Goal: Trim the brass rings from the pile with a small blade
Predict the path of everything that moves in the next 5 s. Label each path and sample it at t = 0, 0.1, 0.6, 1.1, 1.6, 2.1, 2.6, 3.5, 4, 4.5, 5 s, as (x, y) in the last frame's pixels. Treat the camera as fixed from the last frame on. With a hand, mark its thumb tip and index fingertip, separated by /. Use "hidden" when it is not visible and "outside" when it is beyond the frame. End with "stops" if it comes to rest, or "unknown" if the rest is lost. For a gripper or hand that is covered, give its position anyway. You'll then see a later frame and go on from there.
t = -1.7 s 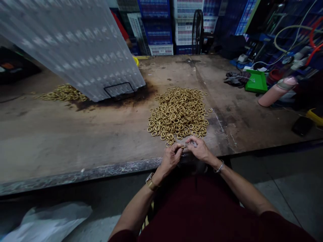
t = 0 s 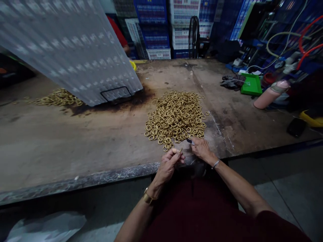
small blade: (190, 141) (191, 135) (187, 128) (183, 145) (188, 142) (189, 144) (188, 141) (187, 137) (188, 136) (192, 141) (192, 143)
bunch of brass rings: (180, 152) (179, 154) (176, 160) (177, 149) (179, 149) (180, 151) (179, 152) (175, 162) (174, 159) (181, 150) (184, 152)
left hand: (181, 153)/(181, 156) (180, 152)/(179, 155) (176, 150)/(177, 157) (180, 145)/(180, 146) (180, 147)/(180, 149) (181, 149)/(180, 153) (179, 149)/(178, 153) (178, 153)/(178, 155) (176, 147)/(177, 148) (181, 146)/(181, 149) (186, 147)/(186, 152)
right hand: (193, 144)/(190, 142) (193, 138)/(191, 136) (190, 130)/(190, 128) (185, 146)/(183, 146) (181, 144)/(182, 148) (182, 146)/(182, 149) unknown

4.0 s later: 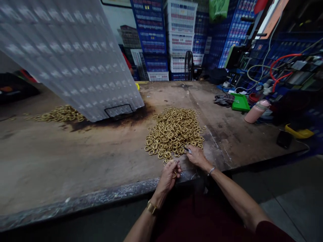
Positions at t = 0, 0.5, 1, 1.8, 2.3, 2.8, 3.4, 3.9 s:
small blade: (188, 150) (191, 154) (192, 156) (188, 160) (184, 150) (189, 151) (191, 155) (191, 157)
bunch of brass rings: (176, 173) (182, 163) (185, 165) (185, 165) (178, 173) (179, 168) (183, 164) (184, 167)
left hand: (177, 160)/(177, 162) (182, 159)/(182, 163) (187, 160)/(186, 166) (186, 162)/(186, 167) (180, 164)/(180, 165) (181, 160)/(180, 161) (185, 162)/(184, 163) (185, 164)/(184, 167)
right hand: (188, 152)/(187, 152) (186, 159)/(187, 161) (186, 159)/(188, 161) (191, 164)/(187, 162) (185, 153)/(185, 148) (188, 154)/(186, 153) (184, 159)/(186, 161) (184, 160)/(186, 164)

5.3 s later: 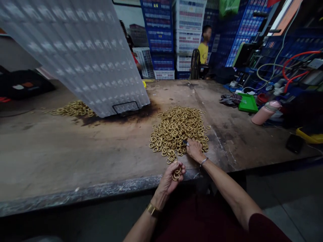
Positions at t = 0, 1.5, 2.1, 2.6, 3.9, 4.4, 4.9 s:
small blade: (186, 143) (193, 157) (188, 158) (187, 145) (190, 160) (191, 158) (187, 164)
bunch of brass rings: (177, 173) (183, 166) (182, 169) (177, 174) (179, 170) stops
right hand: (188, 145)/(188, 143) (187, 159)/(187, 162) (191, 162)/(188, 160) (188, 147)/(188, 145) (184, 161)/(185, 161) (185, 160)/(187, 161) (188, 167)/(185, 167)

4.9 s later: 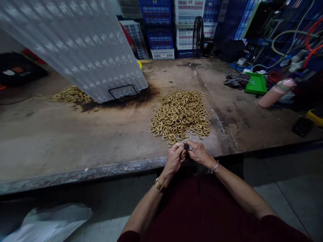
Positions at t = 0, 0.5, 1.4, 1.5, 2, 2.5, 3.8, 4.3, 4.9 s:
small blade: (188, 147) (190, 132) (191, 130) (192, 135) (193, 139) (192, 139) (193, 138) (188, 137) (194, 141)
bunch of brass rings: (182, 152) (179, 155) (178, 155) (179, 156) (183, 156) (185, 157) (191, 173) hidden hidden
left hand: (185, 145)/(182, 148) (180, 146)/(180, 151) (179, 144)/(179, 147) (180, 144)/(180, 145) (183, 145)/(182, 147) (188, 145)/(185, 151) (197, 160)/(196, 164) unknown
right hand: (189, 150)/(186, 149) (191, 135)/(189, 133) (189, 133)/(189, 132) (187, 136)/(188, 136) (185, 143)/(187, 143) (186, 143)/(189, 144) (192, 139)/(192, 137) (191, 140)/(189, 137) (190, 142)/(189, 145)

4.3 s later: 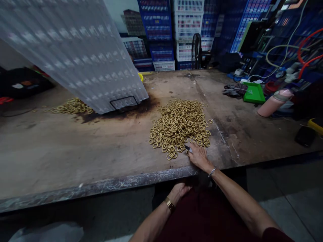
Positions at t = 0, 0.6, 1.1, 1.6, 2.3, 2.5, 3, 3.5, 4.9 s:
small blade: (188, 149) (194, 153) (196, 162) (197, 156) (197, 157) (191, 161) (195, 148) (192, 143) (193, 153)
bunch of brass rings: hidden (190, 158) (191, 168) (192, 162) (187, 159) (186, 161) (187, 160) (181, 163) (186, 162)
right hand: (190, 151)/(189, 148) (190, 154)/(189, 157) (190, 164)/(190, 165) (193, 157)/(194, 163) (193, 158)/(192, 160) (193, 163)/(190, 164) (197, 152)/(194, 150) (195, 145)/(194, 142) (187, 156)/(188, 158)

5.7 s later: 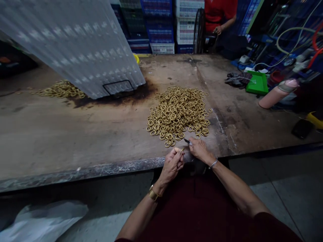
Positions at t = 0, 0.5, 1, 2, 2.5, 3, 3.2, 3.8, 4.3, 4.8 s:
small blade: (188, 142) (188, 129) (194, 136) (190, 136) (187, 148) (186, 146) (186, 147) (197, 137) (189, 143) (191, 141)
bunch of brass rings: (182, 152) (176, 158) (178, 150) (182, 145) (180, 148) (181, 149) (180, 150) (176, 157) (178, 155) (181, 150)
left hand: (182, 150)/(181, 154) (179, 150)/(179, 151) (180, 143)/(180, 141) (182, 143)/(181, 148) (181, 143)/(180, 146) (180, 145)/(180, 149) (180, 146)/(180, 150) (178, 147)/(179, 147) (182, 146)/(180, 149) (182, 146)/(181, 149)
right hand: (191, 145)/(188, 143) (192, 131)/(191, 130) (186, 140)/(187, 142) (183, 139)/(185, 142) (188, 149)/(184, 150) (190, 150)/(184, 148) (189, 149)/(185, 149) (197, 140)/(199, 136) (189, 145)/(185, 143) (184, 144)/(185, 146)

